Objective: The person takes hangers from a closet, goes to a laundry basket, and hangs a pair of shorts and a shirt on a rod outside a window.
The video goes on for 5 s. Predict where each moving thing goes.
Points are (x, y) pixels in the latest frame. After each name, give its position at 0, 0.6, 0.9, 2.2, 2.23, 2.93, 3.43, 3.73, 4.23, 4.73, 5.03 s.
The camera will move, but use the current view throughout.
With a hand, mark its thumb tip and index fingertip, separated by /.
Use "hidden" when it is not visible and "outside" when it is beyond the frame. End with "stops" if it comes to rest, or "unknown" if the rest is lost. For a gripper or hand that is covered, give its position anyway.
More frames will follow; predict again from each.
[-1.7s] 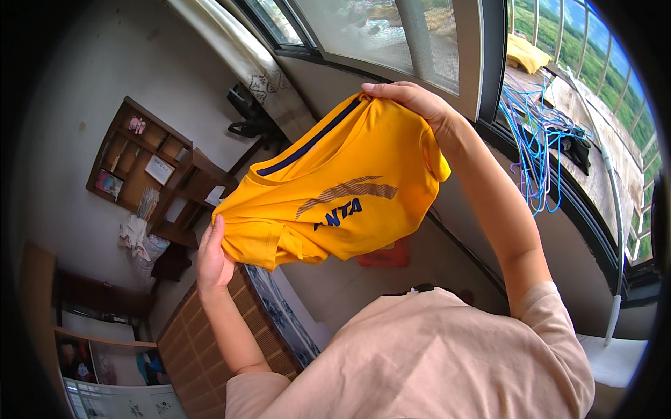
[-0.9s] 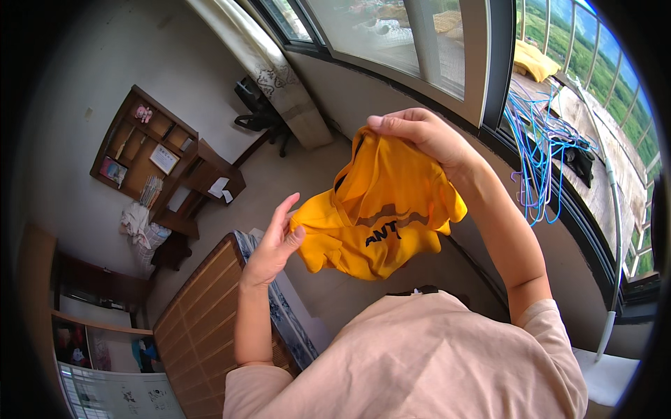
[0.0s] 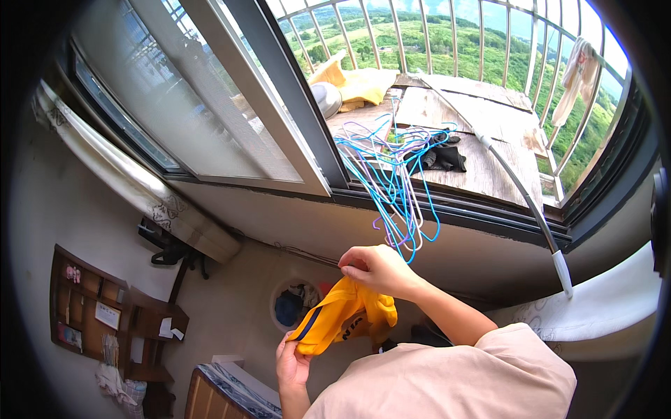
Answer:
yellow T-shirt: (344, 312) (336, 345) (336, 341) (327, 317) (330, 318) (313, 325) (307, 327) (301, 332) (331, 315) (334, 302) (346, 304)
blue wire hanger: hidden (379, 153) (365, 123) (372, 324) (371, 324) (339, 262) (289, 252) (267, 258) (318, 288) (310, 278) (323, 286)
left hand: (295, 337)/(296, 330) (320, 330)/(325, 329) (314, 330)/(319, 333) (315, 318)/(308, 316) (319, 321)/(313, 317) (282, 315)/(279, 322) (239, 323)/(243, 326) (221, 329)/(226, 333) (259, 332)/(255, 336) (260, 330)/(253, 335) (277, 332)/(263, 335)
right hand: (346, 268)/(347, 265) (380, 173)/(383, 174) (399, 161)/(395, 153) (362, 328)/(365, 326) (358, 326)/(361, 325) (336, 343)/(324, 325) (351, 322)/(351, 314) (367, 309)/(370, 298) (390, 256)/(402, 246) (388, 238)/(401, 226) (394, 229)/(394, 241)

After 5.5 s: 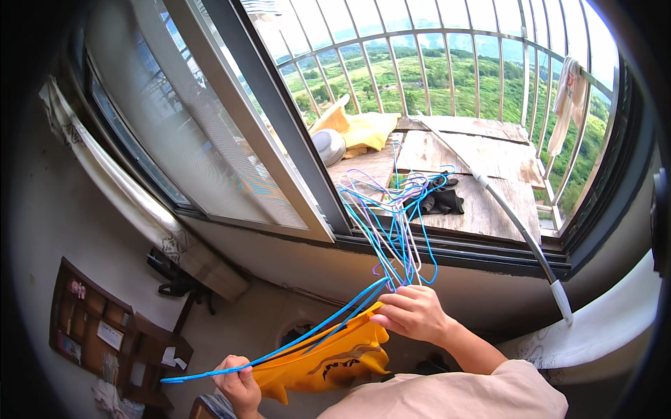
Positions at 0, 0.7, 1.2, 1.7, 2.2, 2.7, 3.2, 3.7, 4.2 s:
yellow T-shirt: (323, 361) (310, 366) (318, 370) (330, 348) (343, 340) (352, 327) (341, 345) (360, 339) (338, 347)
blue wire hanger: (294, 344) (281, 358) (294, 368) (320, 303) (314, 295) (322, 303) (285, 308) (298, 305) (325, 304)
left hand: (245, 361)/(244, 366) (275, 356)/(261, 360) (277, 369)/(270, 368) (221, 351)/(230, 354) (263, 346)/(261, 345) (276, 347)/(264, 346) (228, 345)/(237, 354) (237, 356)/(247, 358) (238, 355)/(237, 370)
right hand: (373, 318)/(383, 312) (357, 374)/(357, 358) (358, 340)/(363, 335) (401, 301)/(411, 290) (399, 290)/(406, 280) (409, 264)/(414, 260) (406, 280)/(411, 274) (446, 266)/(447, 261) (521, 239)/(530, 231)

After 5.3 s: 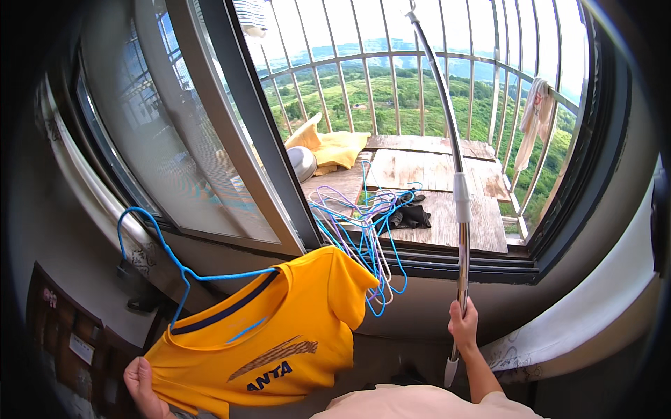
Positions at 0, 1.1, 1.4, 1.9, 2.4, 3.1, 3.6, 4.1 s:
yellow T-shirt: (267, 346) (87, 269) (149, 176) (429, 72) hidden hidden hidden outside
metal clothes pole: (460, 189) (161, 254) (127, 253) (380, 86) (526, 27) outside outside (464, 54)
right hand: (454, 300)/(455, 311) (367, 368)/(379, 367) (351, 377)/(352, 371) (413, 312)/(410, 314) (511, 137)/(510, 153) outside outside/(478, 7) (460, 80)/(466, 97)

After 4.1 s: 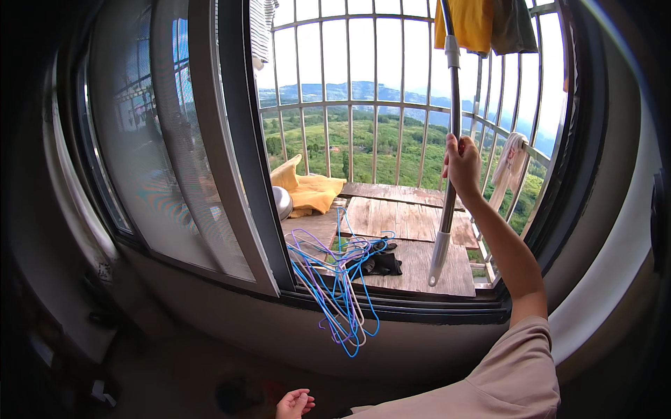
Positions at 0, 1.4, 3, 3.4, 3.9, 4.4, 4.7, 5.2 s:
metal clothes pole: (455, 110) (407, 237) (406, 261) stops
blue shorts: hidden hidden (227, 399) (227, 399) (227, 400) (182, 391) (185, 400) (249, 399)
left hand: (304, 394)/(308, 389) (318, 399)/(322, 397) outside outside outside outside (213, 410)/(186, 409) (225, 400)/(220, 390)
right hand: (448, 135)/(452, 151) (445, 271)/(451, 271) (272, 414)/(272, 415) (243, 412)/(242, 410) (238, 404)/(236, 402) (192, 390)/(180, 384) (191, 389)/(170, 373) (293, 383)/(269, 366)

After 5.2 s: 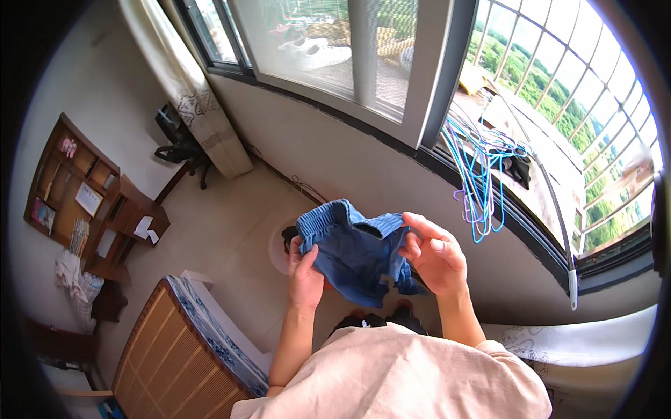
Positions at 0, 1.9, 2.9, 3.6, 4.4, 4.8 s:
blue shorts: (354, 251) (403, 266) (383, 262) (386, 269) (388, 262) (368, 279)
left hand: (315, 247)/(310, 234) (365, 264)/(358, 260) (322, 250)/(295, 225) (323, 257)/(294, 228) (347, 261)/(360, 227) (329, 258)/(331, 235)
right hand: (434, 245)/(407, 216) (419, 286)/(424, 281) (455, 276)/(446, 274) (451, 292)/(441, 285) (486, 219)/(491, 209) (472, 192)/(482, 195)

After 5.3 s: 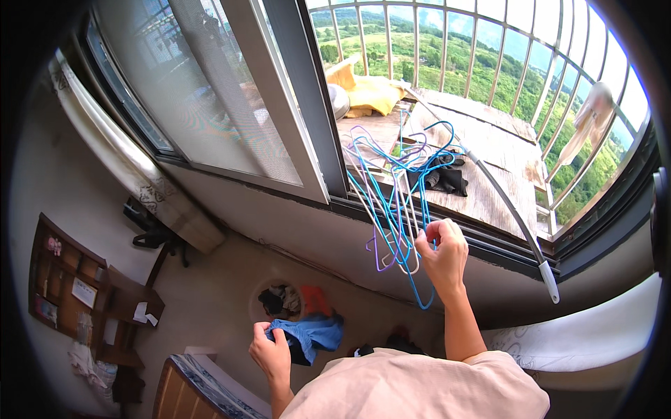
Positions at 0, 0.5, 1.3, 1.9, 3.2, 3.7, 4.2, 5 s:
blue shorts: (308, 336) (317, 331) (295, 324) (261, 333) (237, 339) (257, 340) (267, 320) (245, 339)
blue wire hanger: (419, 204) (462, 219) (349, 330) (320, 259) (235, 247) (224, 273) (242, 282) (221, 291)
left hand: (274, 328)/(269, 326) (282, 312)/(277, 315) (280, 306)/(272, 301) (244, 278)/(223, 293) (180, 304)/(183, 317) (191, 325)/(186, 330) (203, 339)/(192, 339) (190, 341)/(177, 355)
right hand: (424, 231)/(432, 233) (455, 278)/(463, 273) (364, 324)/(354, 321) (348, 331)/(369, 327) (276, 325)/(279, 311) (324, 255)/(327, 246) (345, 206)/(350, 202) (299, 257)/(299, 244)

